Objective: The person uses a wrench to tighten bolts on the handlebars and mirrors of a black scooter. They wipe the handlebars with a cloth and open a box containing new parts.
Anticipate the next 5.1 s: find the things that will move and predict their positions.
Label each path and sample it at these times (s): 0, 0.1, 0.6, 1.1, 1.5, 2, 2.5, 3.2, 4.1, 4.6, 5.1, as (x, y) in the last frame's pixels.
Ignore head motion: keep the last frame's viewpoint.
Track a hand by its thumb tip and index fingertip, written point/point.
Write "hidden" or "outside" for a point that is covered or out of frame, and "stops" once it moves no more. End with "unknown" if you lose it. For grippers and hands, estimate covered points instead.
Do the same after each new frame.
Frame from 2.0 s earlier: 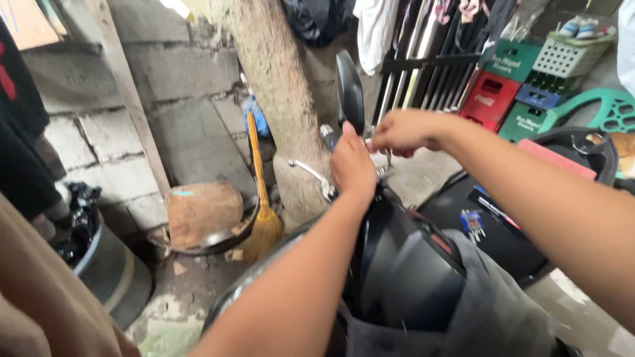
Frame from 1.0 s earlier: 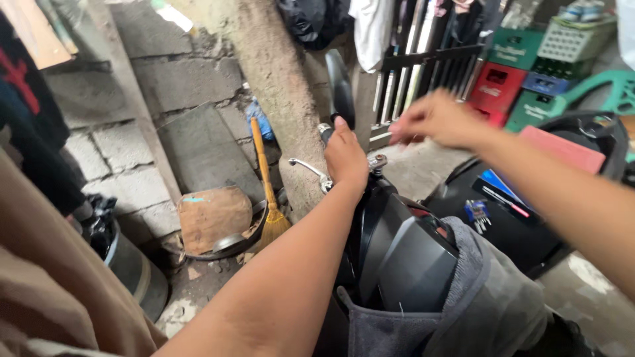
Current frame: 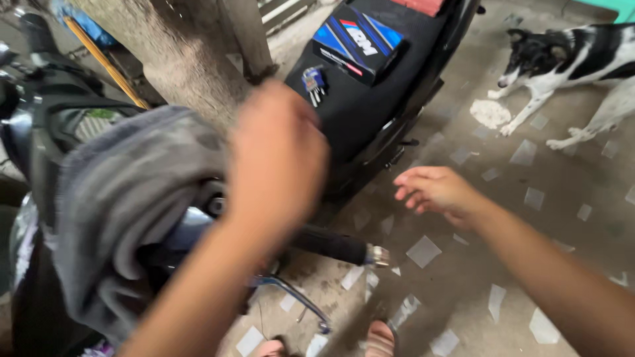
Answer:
silver L-shaped hex key: hidden hidden hidden (310, 309) (310, 309) (302, 302) (331, 295) (393, 117) (53, 51) (57, 51) (60, 48)
left hand: (303, 129)/(301, 123) (397, 191)/(389, 182) (414, 331)/(421, 314) (329, 343)/(326, 344) (311, 329)/(310, 326) (302, 323)/(302, 323) (313, 332)/(312, 335) (158, 300)/(188, 273) (16, 45)/(51, 65) (34, 42)/(59, 57) (24, 34)/(71, 62)
right hand: (404, 181)/(398, 185) (403, 190)/(397, 197) (382, 312)/(377, 315) (330, 330)/(327, 338) (310, 300)/(299, 296) (302, 305)/(301, 303) (326, 293)/(335, 296) (380, 101)/(368, 115) (29, 45)/(59, 59) (27, 45)/(55, 53) (29, 52)/(53, 34)

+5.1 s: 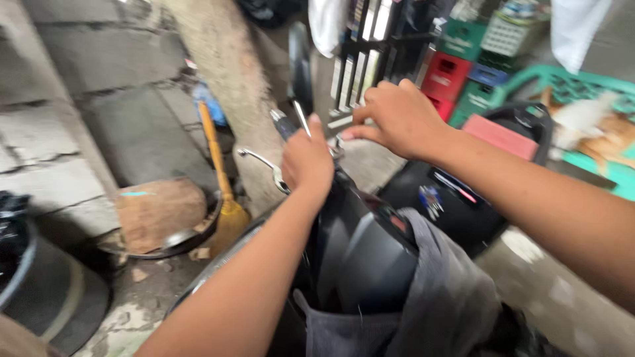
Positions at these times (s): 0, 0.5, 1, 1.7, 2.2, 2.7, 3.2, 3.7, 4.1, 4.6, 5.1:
silver L-shaped hex key: (342, 136) (330, 111) (334, 122) (327, 109) (368, 83) (356, 118) (350, 134) (352, 140) (350, 137) (345, 127) (326, 107)
black side mirror with chrome stem: (301, 67) (287, 66) (288, 69) (283, 71) (284, 69) (289, 75) (285, 74) (286, 73) (287, 73) (289, 77) (283, 77)
right hand: (349, 140)/(366, 127) (337, 123)/(334, 109) (327, 107)/(324, 104) (328, 122)/(339, 132) (366, 64)/(361, 77) (357, 121)/(368, 121) (348, 136)/(365, 147) (342, 139)/(356, 146) (351, 147)/(360, 150) (351, 124)/(343, 118) (316, 123)/(315, 110)

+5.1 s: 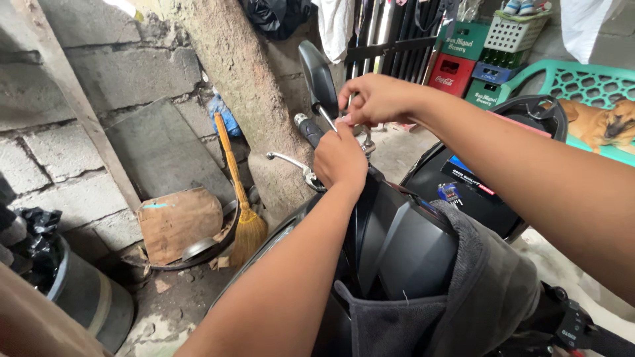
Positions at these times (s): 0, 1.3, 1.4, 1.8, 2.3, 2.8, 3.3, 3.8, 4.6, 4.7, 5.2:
silver L-shaped hex key: (352, 107) (384, 122) (384, 124) (383, 129) (385, 131) (354, 119) (356, 115) (378, 83) (374, 130) (371, 133) (374, 128)
right hand: (346, 122)/(343, 110) (388, 131)/(400, 126) (388, 132)/(402, 138) (385, 136)/(401, 142) (390, 139)/(398, 132) (361, 122)/(357, 118) (358, 127)/(353, 121) (389, 97)/(396, 103) (376, 129)/(389, 140) (374, 132)/(386, 142) (381, 130)/(389, 126)

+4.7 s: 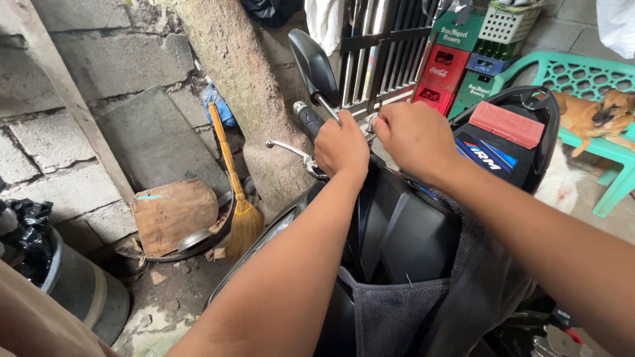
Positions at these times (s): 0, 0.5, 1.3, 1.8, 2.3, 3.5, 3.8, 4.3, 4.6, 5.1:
silver L-shaped hex key: (372, 123) (375, 118) (359, 63) (406, 109) (380, 118) (377, 108) stops
right hand: (376, 122)/(387, 132) (382, 120)/(390, 116) (365, 53)/(362, 62) (424, 97)/(413, 107) (381, 107)/(394, 110) (379, 98)/(378, 90) (367, 72)/(391, 76) (369, 87)/(378, 77) (358, 94)/(381, 87) (385, 90)/(376, 86)

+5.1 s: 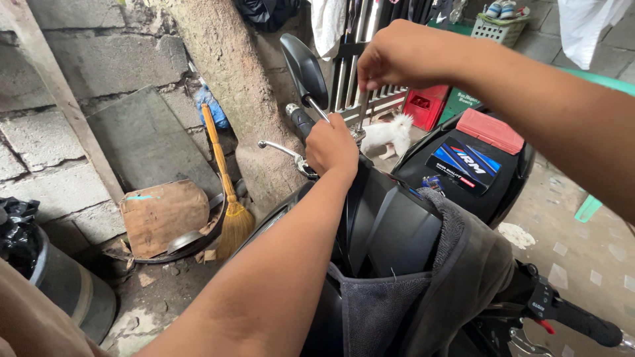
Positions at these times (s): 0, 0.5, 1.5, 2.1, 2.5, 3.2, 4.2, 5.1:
right hand: (370, 93)/(362, 89) (357, 82)/(371, 75) (357, 94)/(354, 86) (376, 98)/(368, 85) (360, 87)/(379, 81) (357, 94)/(356, 93) (376, 97)/(375, 91) (366, 90)/(359, 83)

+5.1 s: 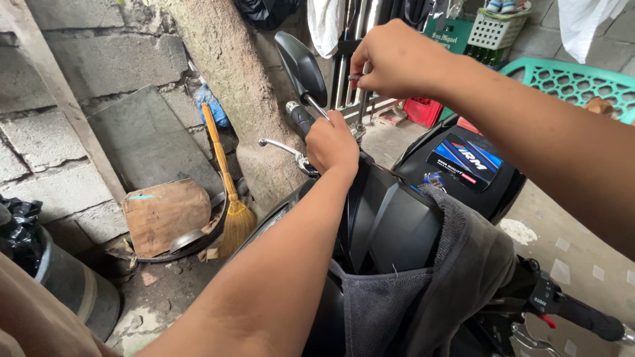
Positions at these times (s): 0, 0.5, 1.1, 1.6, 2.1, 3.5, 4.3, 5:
right hand: (366, 86)/(359, 80) (375, 84)/(361, 80) (376, 85)/(367, 81) (365, 80)/(363, 63) (344, 82)/(365, 86) (361, 77)/(358, 61) (344, 77)/(363, 96) (373, 61)/(358, 75)

